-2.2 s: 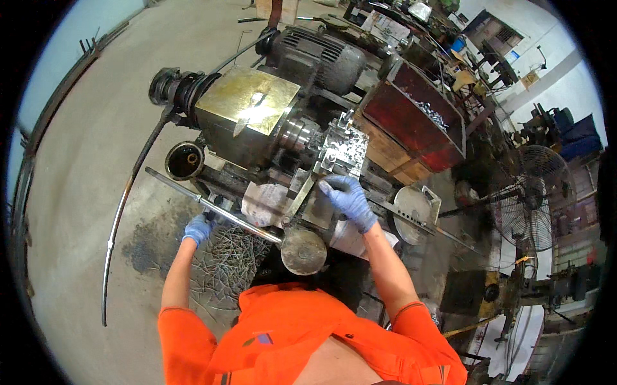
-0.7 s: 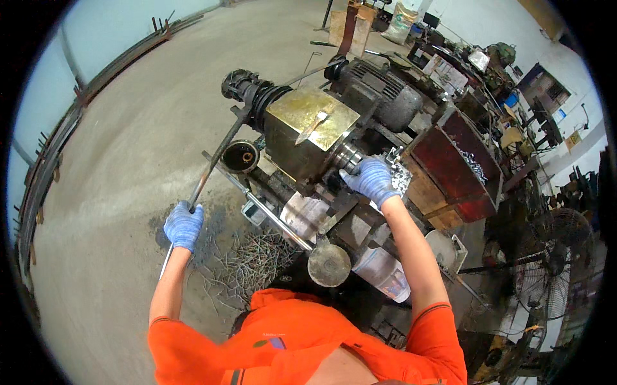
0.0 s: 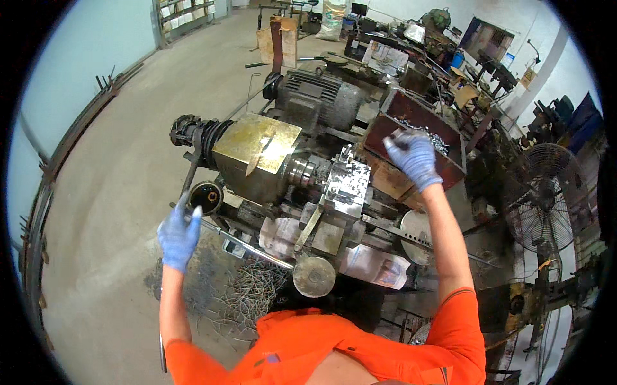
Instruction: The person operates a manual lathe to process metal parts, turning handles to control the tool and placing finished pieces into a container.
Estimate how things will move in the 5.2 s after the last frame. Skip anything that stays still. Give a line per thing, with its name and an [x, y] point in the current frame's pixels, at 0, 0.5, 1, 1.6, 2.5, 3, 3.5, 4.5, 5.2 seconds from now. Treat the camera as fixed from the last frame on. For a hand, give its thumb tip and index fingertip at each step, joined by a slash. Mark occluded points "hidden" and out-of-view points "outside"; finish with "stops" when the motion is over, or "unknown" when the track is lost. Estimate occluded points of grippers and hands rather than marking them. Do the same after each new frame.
wooden-handled brush: [258, 154] [255, 164] [207, 155] [306, 186] [254, 154] stops
left hand: [198, 214]/[184, 198] [259, 178]/[251, 160] [209, 170]/[204, 161] [305, 201]/[303, 189] [253, 165]/[249, 153] [223, 186]/[221, 177] [258, 219]/[255, 221] stops
right hand: [384, 144]/[394, 138] [394, 227]/[399, 221] [397, 247]/[400, 243] [403, 262]/[405, 259] [412, 273]/[415, 271] [446, 300]/[448, 303] [433, 336]/[434, 342] [422, 330]/[422, 335] [423, 330]/[426, 335]

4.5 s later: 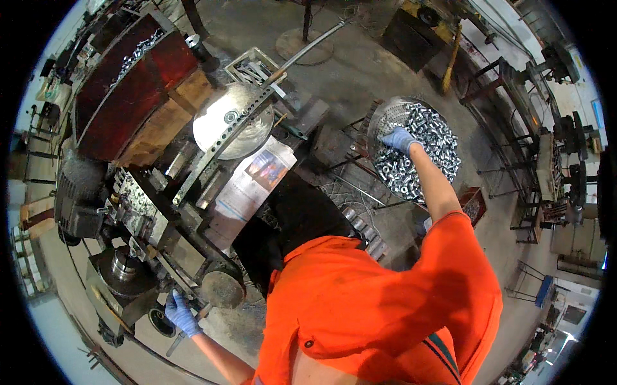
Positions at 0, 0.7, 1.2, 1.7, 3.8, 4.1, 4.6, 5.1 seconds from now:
long steel chuck lever: [166, 362] [166, 362] [166, 362] [166, 362] [188, 384] outside outside outside
small metal part: hidden [381, 142] [226, 215] [192, 249] [137, 238] stops
left hand: [174, 291]/[179, 292] [174, 296]/[177, 294] [188, 253]/[201, 244] [181, 259]/[195, 249] [211, 367]/[210, 371] [231, 374]/[234, 379] outside [197, 337]/[198, 336]
right hand: [378, 138]/[387, 138] [377, 143]/[387, 140] [245, 237]/[229, 228] [214, 272]/[199, 266] [146, 261]/[143, 237] [144, 263]/[132, 240] [141, 259]/[143, 238] [137, 220]/[133, 211]

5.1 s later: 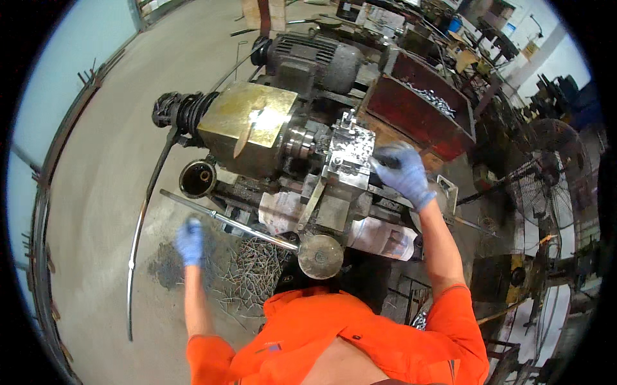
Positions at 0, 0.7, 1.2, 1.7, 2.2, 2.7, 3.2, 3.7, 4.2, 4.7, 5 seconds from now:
steel feed lever with large disc: [472, 226] [473, 228] [463, 265] [455, 284] [454, 283] stops
left hand: [193, 223]/[190, 222] [194, 215]/[194, 214] [182, 188]/[188, 194] [188, 192]/[191, 194] stops
right hand: [375, 164]/[378, 158] [463, 229]/[470, 220] [457, 263]/[464, 266] [458, 316]/[463, 318] [455, 317]/[460, 318] [454, 318]/[460, 320] stops

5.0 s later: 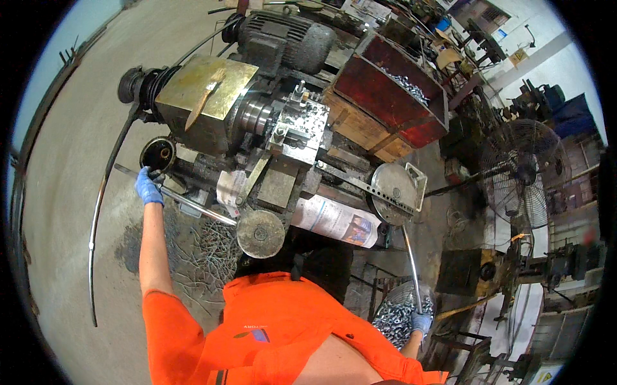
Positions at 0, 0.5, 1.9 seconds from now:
steel feed lever with large disc: [415, 274] [407, 283] [405, 288]

